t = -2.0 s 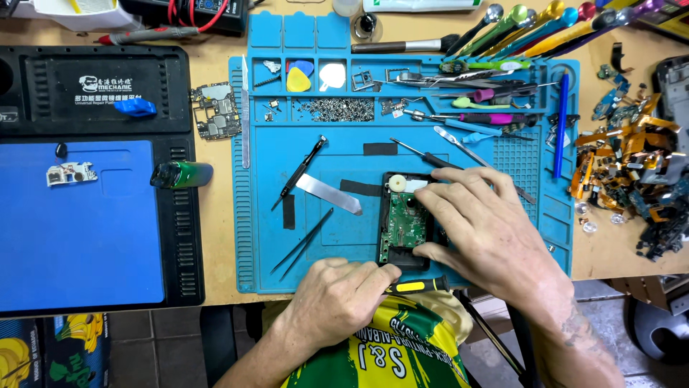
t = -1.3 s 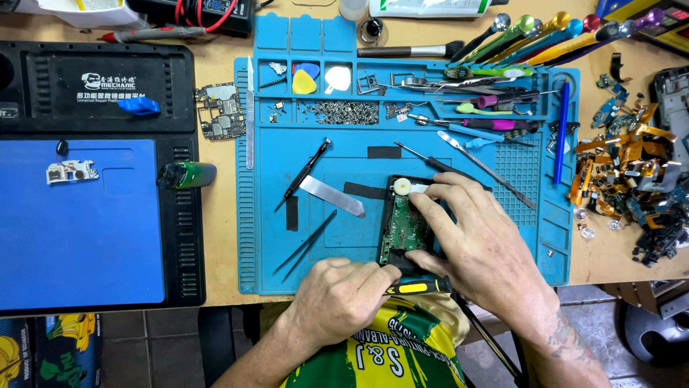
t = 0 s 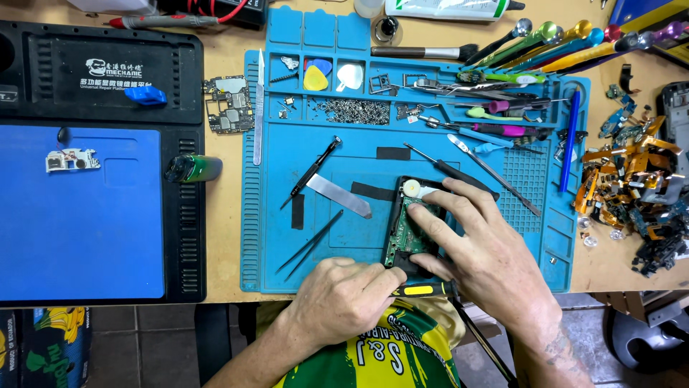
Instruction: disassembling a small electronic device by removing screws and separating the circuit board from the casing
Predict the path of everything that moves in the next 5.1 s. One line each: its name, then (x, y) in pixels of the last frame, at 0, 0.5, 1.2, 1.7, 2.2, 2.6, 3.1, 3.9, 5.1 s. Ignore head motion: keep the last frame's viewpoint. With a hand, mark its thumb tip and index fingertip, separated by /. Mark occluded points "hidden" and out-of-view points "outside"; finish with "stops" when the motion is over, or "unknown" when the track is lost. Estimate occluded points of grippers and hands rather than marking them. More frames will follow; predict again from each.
yellow and black screwdriver: (418, 290) (417, 291) (381, 295) (364, 236) (379, 234) (411, 223) hidden hidden (375, 220)
black device casing with green circuit board: (411, 226) (414, 226) (425, 230) (430, 231) (432, 230) (457, 261) stops
left hand: (396, 278)/(397, 279) (400, 285)/(399, 280) (406, 297)/(404, 296) (404, 239)/(394, 223) (421, 229)/(406, 215) (446, 212)/(423, 210) (407, 213)/(413, 219) (419, 228)/(419, 225) (415, 230)/(410, 196)
right hand: (411, 259)/(417, 211) (412, 260)/(412, 205) (414, 263)/(417, 210) (420, 261)/(432, 191) (421, 261)/(426, 196) (419, 236)/(425, 208) (479, 258)/(392, 249) (459, 252)/(397, 245) (484, 231)/(424, 208)

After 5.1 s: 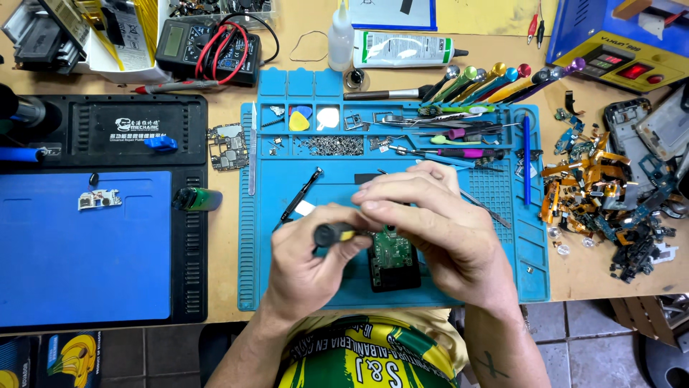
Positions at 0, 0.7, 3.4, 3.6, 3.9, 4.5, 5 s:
yellow and black screwdriver: (339, 234) (288, 239) (303, 264) (303, 244) (311, 233) stops
black device casing with green circuit board: (393, 250) (393, 250) (393, 250) (393, 250) (390, 223) (388, 227) (386, 230)
left hand: (375, 241)/(366, 212) (303, 245)/(301, 233) (324, 263)/(328, 254) (334, 239)/(322, 238) (343, 225)/(334, 226) stops
right hand: (408, 230)/(362, 215) (381, 250)/(385, 251) unknown

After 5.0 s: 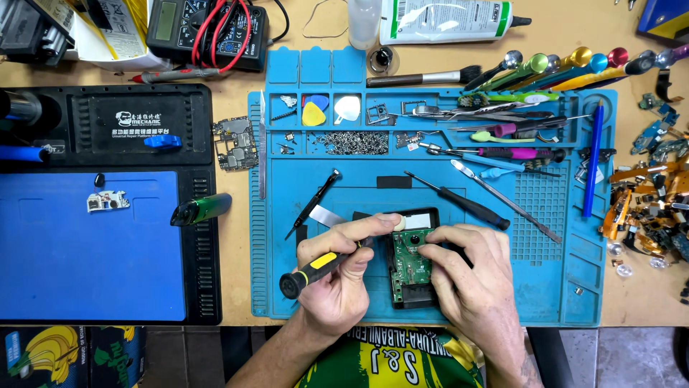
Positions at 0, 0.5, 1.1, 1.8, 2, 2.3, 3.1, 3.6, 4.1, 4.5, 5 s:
yellow and black screwdriver: (325, 262) (324, 264) hidden hidden hidden hidden hidden (284, 254) (247, 279) (238, 282) (234, 301)
black device casing with green circuit board: (415, 259) (410, 259) (413, 304) (413, 304) (413, 304) (413, 304) (413, 304) (410, 279) (397, 272) (382, 277) (369, 281)
left hand: (363, 255)/(353, 248) (360, 256)/(352, 251) (391, 238)/(402, 230) (395, 249)/(371, 252) (365, 244)/(392, 240) (382, 246)/(391, 228) (378, 244)/(374, 231) (316, 251)/(303, 239) (274, 274)/(263, 263) (269, 278)/(263, 265) (269, 293)/(263, 284)
right hand: (437, 254)/(423, 249) (437, 254)/(423, 249) (385, 267)/(392, 224) (348, 280)/(334, 288) (403, 270)/(340, 290) (416, 272)/(357, 280) (371, 333)/(337, 282) (387, 241)/(378, 217) (386, 233)/(387, 216) (375, 224)/(383, 219) (316, 167)/(320, 165)

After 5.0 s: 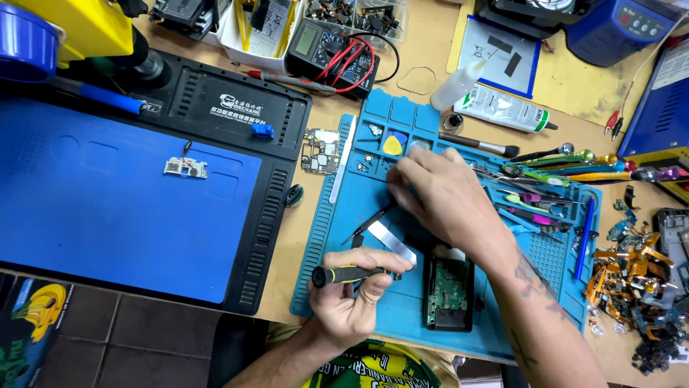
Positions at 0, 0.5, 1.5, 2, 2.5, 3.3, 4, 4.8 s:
yellow and black screwdriver: (353, 275) (355, 274) (390, 234) (389, 244) (374, 247) (322, 238) stops
black device casing with green circuit board: (449, 289) (449, 289) (448, 288) (438, 284) (439, 277) stops
black tweezers: hidden hidden hidden hidden (389, 311) (386, 269) stops
left hand: (380, 274)/(371, 267) (382, 273)/(372, 265) (383, 247)/(386, 232) (391, 253)/(394, 239) (387, 266)/(382, 260) (324, 293)/(323, 290) outside (333, 386)/(339, 381)
right hand: (394, 187)/(398, 186) (410, 176)/(411, 171) (452, 258)/(457, 255) (444, 277)/(455, 253) (427, 299)/(430, 306) (448, 274)/(448, 237) (514, 316)/(503, 298) (508, 362)/(499, 345)

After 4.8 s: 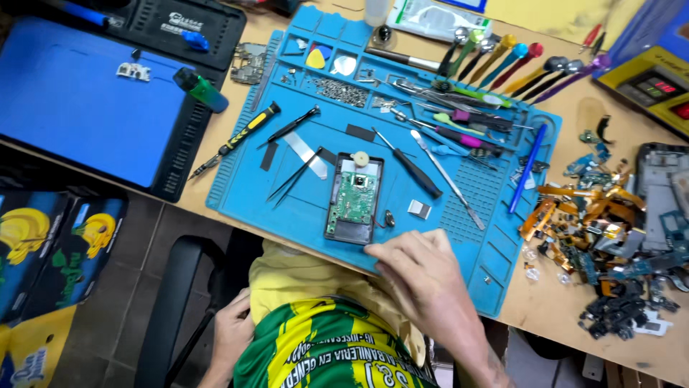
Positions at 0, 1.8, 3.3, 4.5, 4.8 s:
right hand: (379, 265)/(371, 246) (325, 278)/(327, 253) unknown

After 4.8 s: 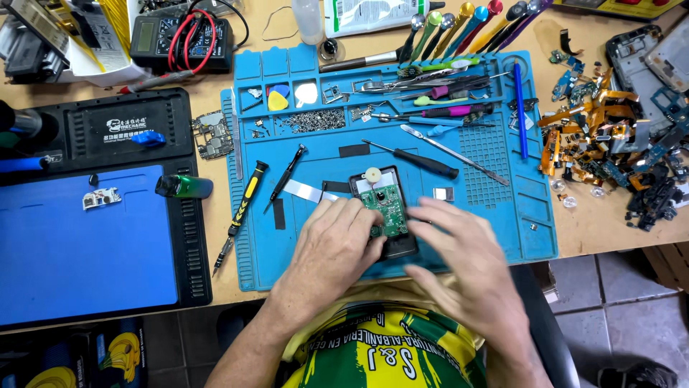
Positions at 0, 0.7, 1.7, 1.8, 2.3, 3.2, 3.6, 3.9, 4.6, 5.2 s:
yellow and black screwdriver: (240, 216) (240, 216) (240, 216) (240, 216) (232, 205) (314, 231) (321, 238) (349, 261) hidden hidden
black device casing with green circuit board: (384, 212) (384, 207) (369, 211) (368, 212) (368, 213) (367, 210) (367, 211) (366, 209) (359, 200) (359, 200)
left hand: (383, 236)/(377, 224) (381, 227)/(376, 216) (300, 214)/(284, 201) (262, 204)/(249, 194) (242, 224)/(227, 221) (339, 237)/(330, 224) (344, 242)/(335, 230) (367, 252)/(354, 238) (376, 264)/(393, 253) (381, 264)/(377, 221)
right hand: (416, 269)/(424, 222) (390, 238)/(393, 177) (378, 241)/(375, 191) (372, 240)/(372, 190) (368, 259)/(376, 191) (367, 263)/(376, 195) (366, 262)/(375, 195) (370, 255)/(376, 196) (398, 291)/(357, 285) (398, 291)/(340, 295)

